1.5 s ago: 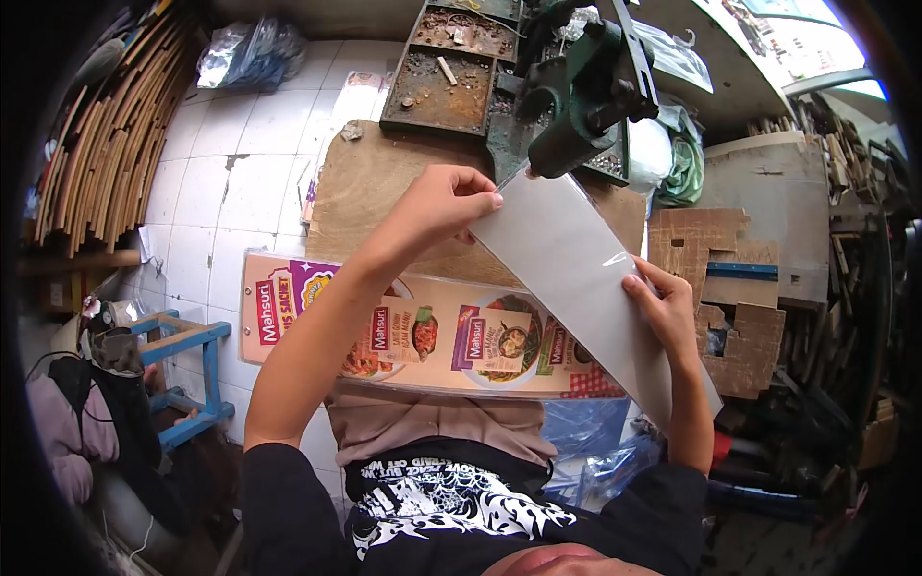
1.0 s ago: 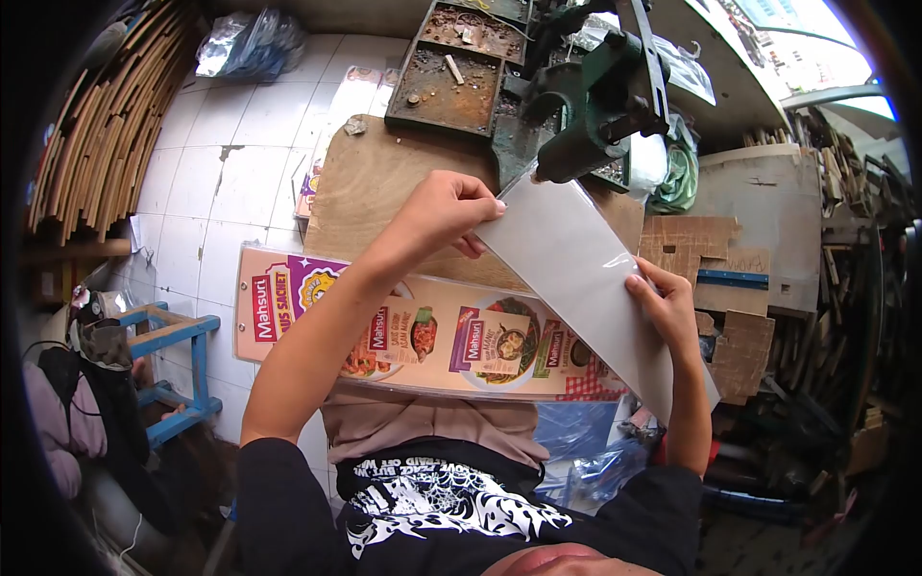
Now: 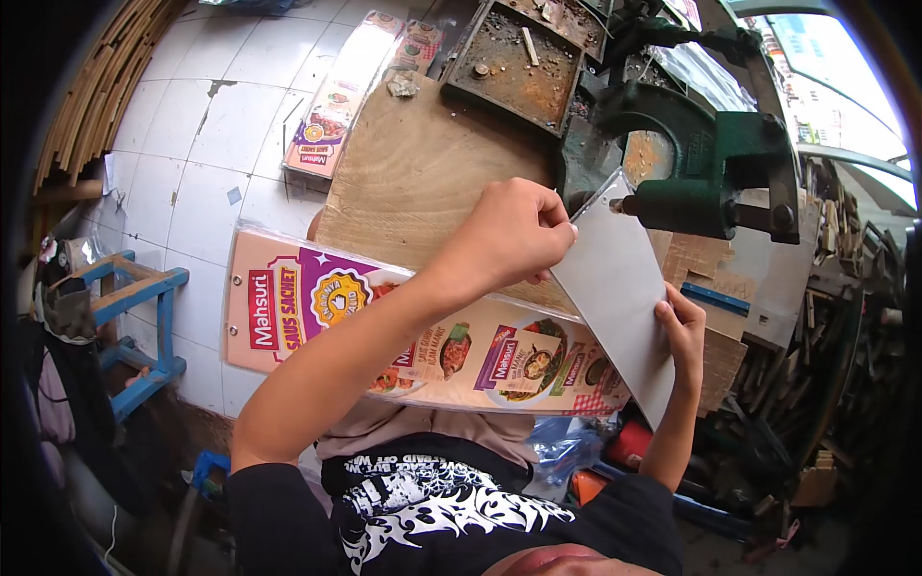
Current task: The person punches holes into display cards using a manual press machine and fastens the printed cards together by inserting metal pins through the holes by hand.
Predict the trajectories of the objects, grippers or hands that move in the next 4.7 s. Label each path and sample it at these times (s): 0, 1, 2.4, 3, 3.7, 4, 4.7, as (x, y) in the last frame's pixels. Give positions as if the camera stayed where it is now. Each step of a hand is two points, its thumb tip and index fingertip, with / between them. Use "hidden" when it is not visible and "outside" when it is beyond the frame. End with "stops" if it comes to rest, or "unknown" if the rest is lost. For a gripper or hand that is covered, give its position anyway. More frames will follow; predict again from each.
printed display card with gray back in plastic sleeve: (622, 295) (629, 271) (638, 257) (631, 254) (631, 275) (634, 268) (640, 258)
left hand: (573, 231)/(561, 243) (603, 257)/(585, 253) (612, 270)/(599, 258) (593, 267)/(585, 261) (569, 260)/(563, 256) (583, 264)/(574, 258) (605, 271)/(587, 256)
right hand: (656, 304)/(656, 281) (659, 289)/(641, 276) (649, 289)/(628, 282) (652, 295)/(634, 286) (662, 300)/(653, 286) (662, 301)/(650, 289) (653, 300)/(637, 287)

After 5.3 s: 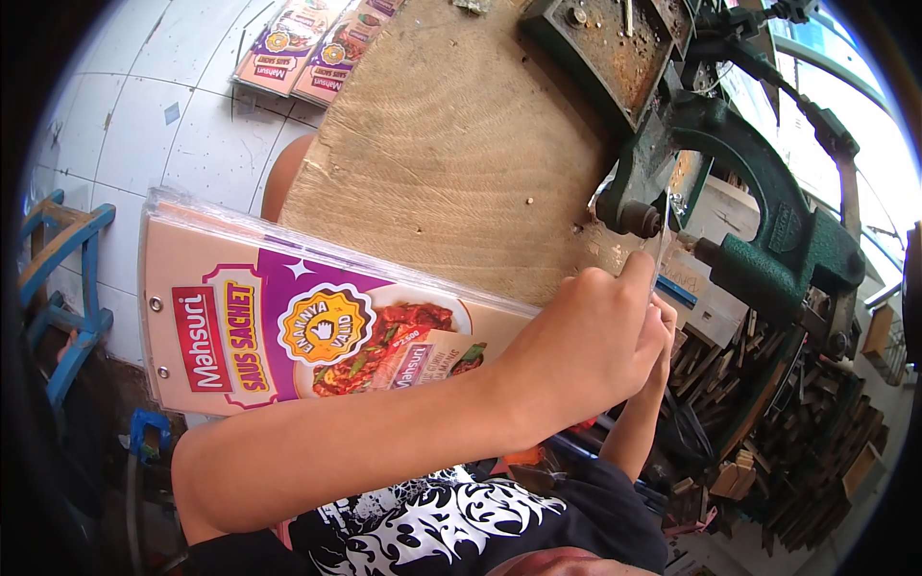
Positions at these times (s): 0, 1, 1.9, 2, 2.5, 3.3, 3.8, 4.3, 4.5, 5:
printed display card with gray back in plastic sleeve: (660, 266) (637, 313) (636, 315) (637, 321) (643, 332) (623, 378) (653, 448) (663, 495) (665, 502) (667, 507)
left hand: (651, 311)/(637, 295) (612, 287)/(601, 275) (618, 286)/(605, 282) (618, 284)/(602, 281) (630, 277)/(607, 281) (650, 321)/(631, 305) (658, 453)/(661, 443) (644, 532)/(669, 537) (654, 550)/(671, 542) (637, 549)/(657, 554)
right hand: (650, 311)/(631, 290) (657, 315)/(649, 297) (653, 316)/(649, 300) (653, 317)/(648, 299) (657, 320)/(655, 302) (644, 374)/(646, 354) (656, 440)/(675, 432) (650, 480)/(657, 487) (650, 487)/(655, 492) (646, 500)/(657, 507)

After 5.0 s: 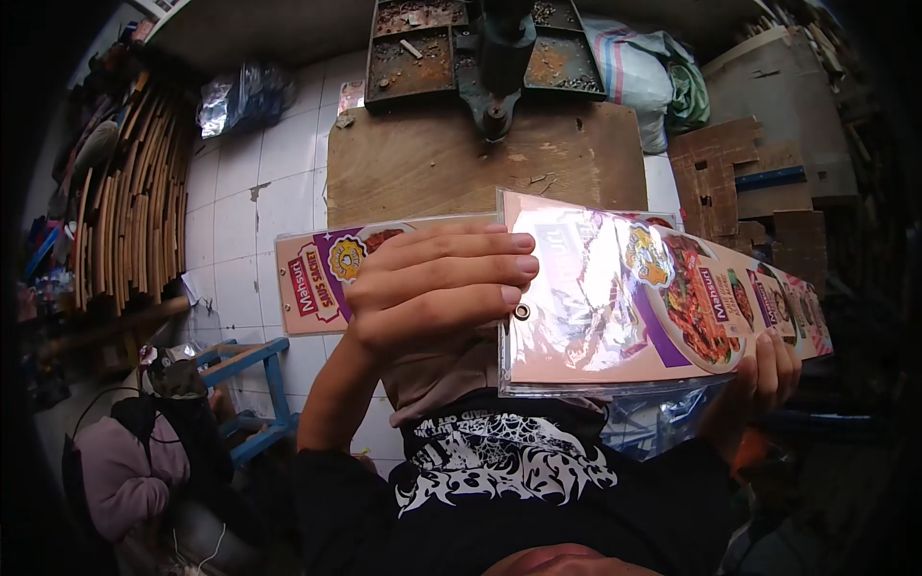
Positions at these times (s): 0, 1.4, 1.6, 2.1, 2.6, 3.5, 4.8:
printed display card with gray back in plastic sleeve: (677, 300) (575, 193) (573, 192) stops
left hand: (520, 308)/(511, 287) (489, 120)/(488, 107) (488, 120)/(486, 103) (485, 121)/(486, 106) (471, 122)/(470, 126) (470, 130)/(471, 142) (473, 131)/(472, 142)
right hand: (741, 354)/(745, 347) (625, 195)/(626, 170) (624, 195)/(625, 171) (625, 190)/(625, 169) (625, 187)/(625, 166) (625, 189)/(627, 169) (630, 194)/(634, 169)

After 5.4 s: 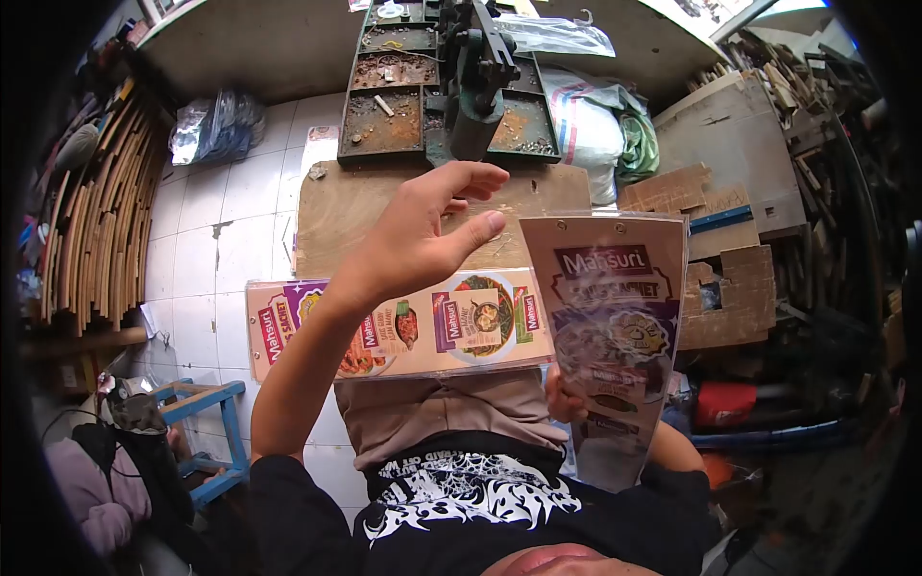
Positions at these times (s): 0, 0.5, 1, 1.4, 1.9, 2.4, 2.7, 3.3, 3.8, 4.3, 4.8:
printed display card with gray back in plastic sleeve: (612, 353) (588, 398) (518, 423) (506, 401) (505, 373) (493, 358) (474, 352) stops
thin metal pin: hidden hidden hidden hidden hidden (517, 263) (451, 274) (436, 277) (435, 281) (434, 277) (447, 290)
left hand: (499, 217)/(501, 183) (519, 314)/(524, 292) (341, 396)/(360, 331) (352, 371)/(361, 345) (359, 323)/(366, 314) (438, 285)/(438, 277) stops
right hand: (591, 360)/(556, 396) (558, 427)/(549, 465) (562, 397)/(564, 399) (527, 338)/(526, 329) (512, 246)/(511, 246) (518, 279)/(515, 268) (464, 277)/(463, 260) (453, 278)/(448, 263) (460, 292)/(441, 275) (462, 295)/(439, 280) (458, 297)/(462, 269)

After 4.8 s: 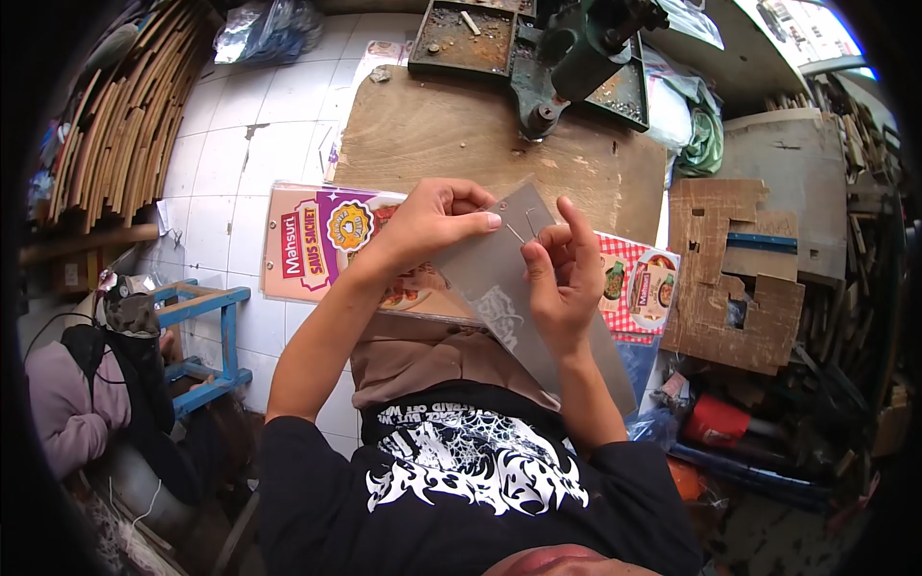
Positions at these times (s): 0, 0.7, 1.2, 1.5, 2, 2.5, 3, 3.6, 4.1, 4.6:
printed display card with gray back in plastic sleeve: (521, 305) (531, 313) (532, 308) (537, 309) (564, 315) (589, 352) (623, 350) (587, 373) (544, 345) (537, 338)
thin metal pin: (516, 233) (494, 232) (486, 228) (492, 235) (543, 321) (587, 354) hidden hidden hidden (512, 244)
left hand: (497, 221)/(498, 214) (481, 235)/(495, 208) (478, 233)/(490, 215) (483, 229)/(490, 224) (496, 246)/(511, 212) (519, 262)/(540, 261) (562, 337)/(592, 288) (511, 322)/(511, 304) (496, 264)/(502, 266) (492, 259)/(500, 257)
right hand: (526, 243)/(540, 213) (508, 238)/(512, 218) (502, 237)/(503, 222) (509, 244)/(511, 230) (551, 329)/(556, 326) (542, 386)/(570, 357) (639, 378)/(648, 369) (683, 328)/(702, 306) (556, 262)/(548, 245) (527, 261)/(525, 246)

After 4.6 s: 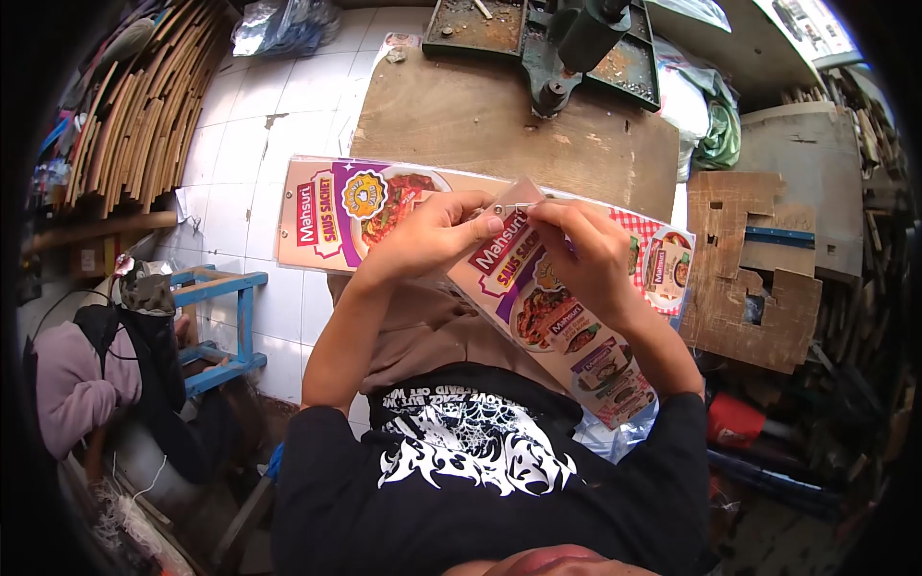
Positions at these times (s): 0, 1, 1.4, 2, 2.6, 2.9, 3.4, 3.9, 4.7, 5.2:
printed display card with gray back in plastic sleeve: (547, 305) (532, 301) (530, 300) (532, 302) (530, 304) stops
left hand: (502, 222)/(512, 224) (493, 229)/(509, 213) (492, 227)/(508, 211) (491, 230)/(505, 210) (491, 230)/(504, 212) (487, 229)/(502, 205) (491, 231)/(504, 213) (489, 232)/(501, 211) (489, 234)/(503, 211) (491, 236)/(502, 221)
right hand: (537, 224)/(534, 206) (520, 227)/(518, 207) (522, 232)/(510, 209) (518, 231)/(507, 209) (517, 238)/(507, 209) (514, 247)/(504, 206) (516, 235)/(508, 210) (520, 235)/(510, 210) (515, 240)/(500, 208) (527, 225)/(523, 199)

